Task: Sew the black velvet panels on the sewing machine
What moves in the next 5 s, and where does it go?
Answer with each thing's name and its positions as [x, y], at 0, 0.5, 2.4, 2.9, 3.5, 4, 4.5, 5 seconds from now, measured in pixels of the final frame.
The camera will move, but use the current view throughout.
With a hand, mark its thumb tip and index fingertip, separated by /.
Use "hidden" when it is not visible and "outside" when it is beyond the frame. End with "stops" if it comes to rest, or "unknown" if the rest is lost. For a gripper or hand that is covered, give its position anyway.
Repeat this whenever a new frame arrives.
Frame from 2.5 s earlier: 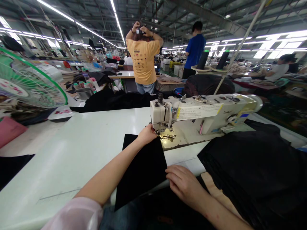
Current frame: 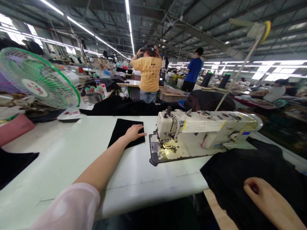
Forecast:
black velvet panel: [249, 179] [263, 186] [229, 186] [131, 216] [144, 191] [144, 182] [154, 183] [159, 180]
left hand: [146, 134]/[144, 128] [146, 134]/[144, 123] [181, 146]/[180, 154] unknown
right hand: [244, 185]/[244, 187] [249, 188]/[250, 190] [231, 148]/[230, 154] [267, 214]/[244, 194] [171, 174]/[176, 182] [167, 163]/[167, 164] [183, 162]/[181, 159] [189, 161]/[188, 158]

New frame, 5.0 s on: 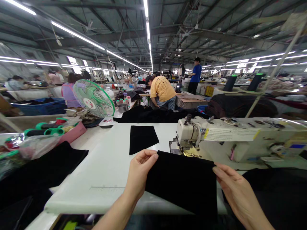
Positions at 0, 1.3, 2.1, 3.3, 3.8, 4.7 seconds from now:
black velvet panel: [182, 182] [182, 172] [173, 179] [172, 152] [167, 139] [148, 140]
right hand: [214, 168]/[212, 166] [209, 180]/[211, 178] [203, 202]/[196, 203] [193, 177]/[185, 174] [187, 160]/[183, 157] [265, 209]/[257, 204]

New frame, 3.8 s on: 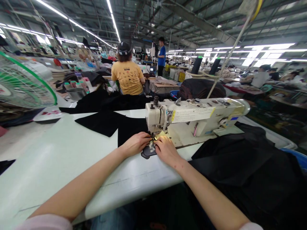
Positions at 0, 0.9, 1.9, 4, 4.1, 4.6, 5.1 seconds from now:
black velvet panel: [131, 130] [109, 134] [105, 137] stops
black velvet panel: hidden [227, 164] [166, 178] [145, 190] [145, 179] [150, 166] [152, 179]
left hand: [149, 143]/[153, 142] [120, 138]/[117, 129] [166, 166]/[166, 161] [121, 184]/[114, 197] [127, 165]/[122, 175] [136, 148]/[138, 148] [129, 159]/[126, 156]
right hand: [156, 147]/[152, 144] [213, 172]/[208, 169] [170, 183]/[174, 147] [173, 182]/[180, 195] [167, 162]/[173, 172] [163, 147]/[164, 150] [181, 156]/[178, 155]

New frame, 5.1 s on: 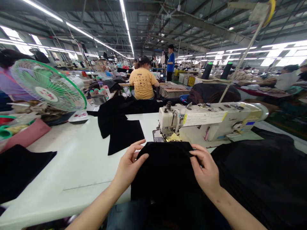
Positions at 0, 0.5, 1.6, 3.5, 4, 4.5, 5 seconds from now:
black velvet panel: [167, 172] [176, 171] [173, 163] [154, 167] [152, 179] [152, 166] [152, 157]
left hand: [147, 153]/[145, 151] [153, 153]/[153, 151] [145, 148]/[143, 152] [139, 132]/[133, 136] [161, 144]/[161, 144] [163, 139]/[162, 136] [167, 157]/[168, 157]
right hand: [193, 155]/[190, 153] [202, 157]/[201, 153] [203, 152]/[203, 148] [190, 178]/[191, 173] [182, 187]/[176, 190] [179, 179]/[174, 180] [181, 182]/[172, 180]

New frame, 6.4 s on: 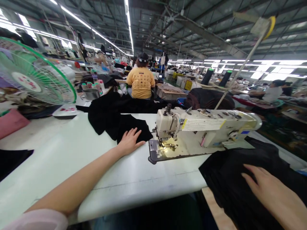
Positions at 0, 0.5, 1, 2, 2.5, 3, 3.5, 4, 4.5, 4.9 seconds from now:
black velvet panel: [134, 129] [110, 131] [113, 136] stops
black velvet panel: [249, 179] [234, 175] [206, 167] [189, 175] [176, 203] [158, 193] [163, 175] [164, 178] [162, 177] [162, 176]
left hand: [144, 141]/[140, 131] [131, 145]/[129, 140] [183, 155]/[183, 162] [157, 141]/[160, 145] unknown

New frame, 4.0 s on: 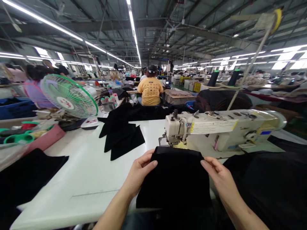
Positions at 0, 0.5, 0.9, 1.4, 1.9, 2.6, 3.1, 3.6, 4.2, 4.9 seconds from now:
black velvet panel: [175, 179] [173, 177] [173, 176] [174, 177] [177, 176] [181, 173] [147, 182] [158, 191] [158, 177] [158, 154]
left hand: [158, 162]/[161, 158] [151, 156]/[152, 158] [149, 156]/[150, 156] [149, 156]/[147, 156] [151, 154]/[144, 156] [155, 157]/[140, 162] [157, 138]/[153, 140] [167, 152]/[167, 152] [169, 146]/[170, 143] [173, 178]/[180, 176]
right hand: [201, 161]/[199, 160] [202, 164]/[200, 161] [203, 163]/[201, 160] [205, 166]/[206, 160] [207, 163]/[206, 162] [211, 158]/[211, 160] [186, 206]/[188, 202] [191, 203]/[185, 205] [190, 195]/[182, 195] [183, 177]/[177, 175]

